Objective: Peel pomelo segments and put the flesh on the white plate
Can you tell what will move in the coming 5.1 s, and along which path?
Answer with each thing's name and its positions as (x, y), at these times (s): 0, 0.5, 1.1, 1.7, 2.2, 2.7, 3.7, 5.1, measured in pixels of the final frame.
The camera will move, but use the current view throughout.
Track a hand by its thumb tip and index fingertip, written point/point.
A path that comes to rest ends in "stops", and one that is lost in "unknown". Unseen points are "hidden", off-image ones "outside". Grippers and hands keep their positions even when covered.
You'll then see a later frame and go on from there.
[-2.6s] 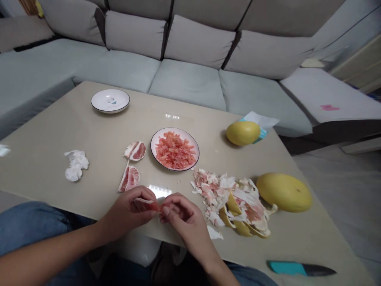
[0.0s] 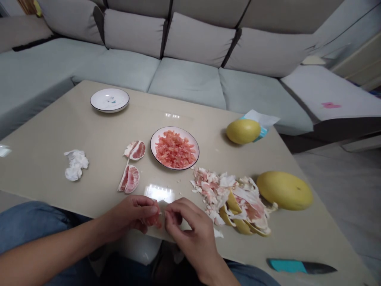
pink pomelo segment: (152, 218) (154, 220) (154, 227) (156, 225) (154, 201) (153, 208) (150, 225) hidden
left hand: (161, 208)/(159, 219) (159, 206)/(158, 221) (161, 215)/(161, 225) (162, 216)/(162, 223) (164, 189)/(164, 194) (178, 147)/(175, 147) (170, 212)/(166, 218) (170, 165)/(163, 164)
right hand: (169, 213)/(164, 218) (165, 218)/(159, 214) (169, 215)/(165, 223) (172, 216)/(167, 221) (182, 200)/(180, 202) (191, 190)/(190, 195) (177, 211)/(173, 217) (198, 189)/(199, 195)

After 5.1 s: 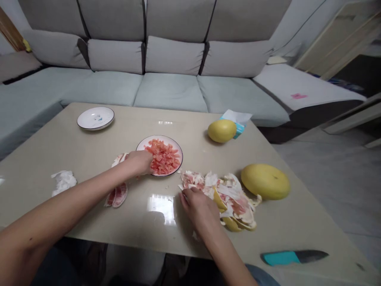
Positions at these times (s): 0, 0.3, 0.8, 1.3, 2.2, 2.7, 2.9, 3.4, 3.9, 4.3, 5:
pink pomelo segment: hidden hidden hidden (143, 177) (137, 206) (138, 207) (138, 209) (139, 213) (142, 210) (138, 210) (140, 216)
left hand: (154, 173)/(146, 173) (149, 157)/(146, 159) (155, 151)/(155, 150) (147, 167)/(150, 170) (139, 210)/(136, 205) (141, 212)/(133, 209) (142, 214)/(132, 213) (140, 217)/(139, 220) (143, 219)/(140, 219) (141, 212)/(140, 209) (141, 218)/(140, 214)
right hand: (182, 193)/(185, 199) (185, 194)/(184, 197) (194, 193)/(187, 187) (189, 189)/(186, 188) (148, 212)/(147, 216) (149, 210)/(147, 211) (145, 211)/(145, 212) (143, 209)/(143, 215) (147, 207)/(148, 214) (148, 215)/(151, 190) (142, 219)/(143, 219)

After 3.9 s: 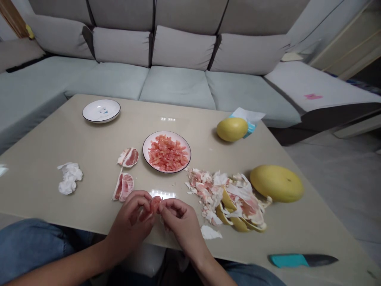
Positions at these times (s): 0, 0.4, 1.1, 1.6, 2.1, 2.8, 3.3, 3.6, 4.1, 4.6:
pink pomelo segment: (152, 207) (149, 207) (151, 213) (149, 213) (149, 215) (149, 210) stops
left hand: (154, 216)/(150, 216) (152, 209)/(151, 206) (152, 215)/(151, 211) (152, 216)/(151, 213) (151, 212)/(149, 210) (149, 208)/(147, 207) (151, 210)/(148, 209) (151, 212)/(150, 210) (151, 212)/(148, 211) (151, 215)/(149, 214)
right hand: (157, 204)/(157, 211) (159, 212)/(162, 187) (154, 216)/(154, 216) (152, 217)/(153, 215) (156, 213)/(154, 211) (159, 208)/(157, 203) (160, 207)/(157, 201) (162, 203)/(159, 203) (156, 212)/(156, 205) (161, 207)/(157, 202)

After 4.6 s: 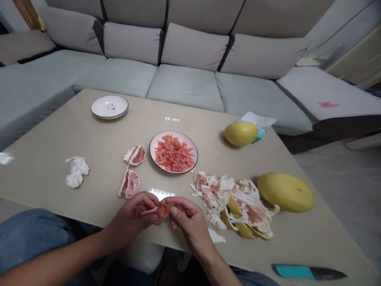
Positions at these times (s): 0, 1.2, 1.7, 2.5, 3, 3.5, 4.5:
pink pomelo segment: (158, 211) (157, 208) (156, 208) (155, 216) (155, 217) (143, 211) (140, 210)
left hand: (159, 215)/(157, 213) (156, 207)/(149, 209) (153, 205)/(148, 208) (159, 215)/(163, 201) (159, 214)/(164, 200) (157, 215)/(162, 210) (149, 207)/(157, 207)
right hand: (169, 207)/(164, 202) (172, 208)/(169, 204) (167, 212)/(166, 209) (166, 210)/(160, 211) (177, 203)/(171, 211) (166, 219)/(159, 224) (161, 215)/(154, 216)

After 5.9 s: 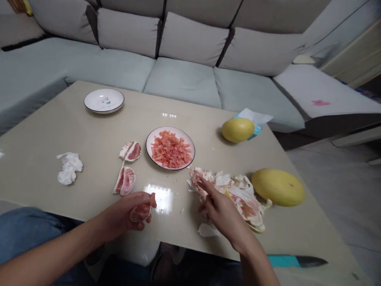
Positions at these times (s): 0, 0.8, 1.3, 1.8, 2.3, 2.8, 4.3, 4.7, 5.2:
pink pomelo segment: (141, 211) (143, 213) (146, 218) (144, 209) (143, 210) (147, 202) (154, 211) (157, 216) (156, 217)
left hand: (151, 195)/(155, 205) (155, 197)/(157, 207) (156, 205)/(160, 207) (153, 209)/(157, 200) (153, 209)/(157, 201) (152, 209)/(152, 193) (158, 220)/(151, 205) (158, 219)/(160, 205) (157, 215)/(167, 198)
right hand: (205, 197)/(198, 177) (194, 197)/(186, 191) (161, 203)/(159, 202) (174, 158)/(173, 149) (166, 158)/(162, 153) (159, 196)/(158, 187) (165, 217)/(161, 204) (167, 216)/(161, 219) (168, 219)/(161, 222)

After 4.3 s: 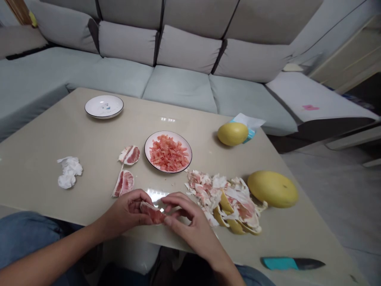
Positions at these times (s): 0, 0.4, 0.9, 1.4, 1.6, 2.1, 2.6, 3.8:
pink pomelo segment: (152, 213) (155, 217) (154, 219) (154, 223) (156, 223) (151, 221) (147, 214) (145, 210)
left hand: (156, 221)/(150, 207) (156, 221)/(158, 207) (155, 217)/(165, 200) (154, 221)/(157, 222) (153, 221)/(157, 222) (156, 222)/(157, 209) (151, 210)/(154, 201) (155, 212)/(154, 203)
right hand: (162, 218)/(159, 206) (165, 217)/(159, 220) (166, 221)/(159, 223) (160, 221)/(159, 223) (159, 218)/(159, 222) (157, 221)/(153, 225) (160, 213)/(161, 216) (159, 210)/(161, 216)

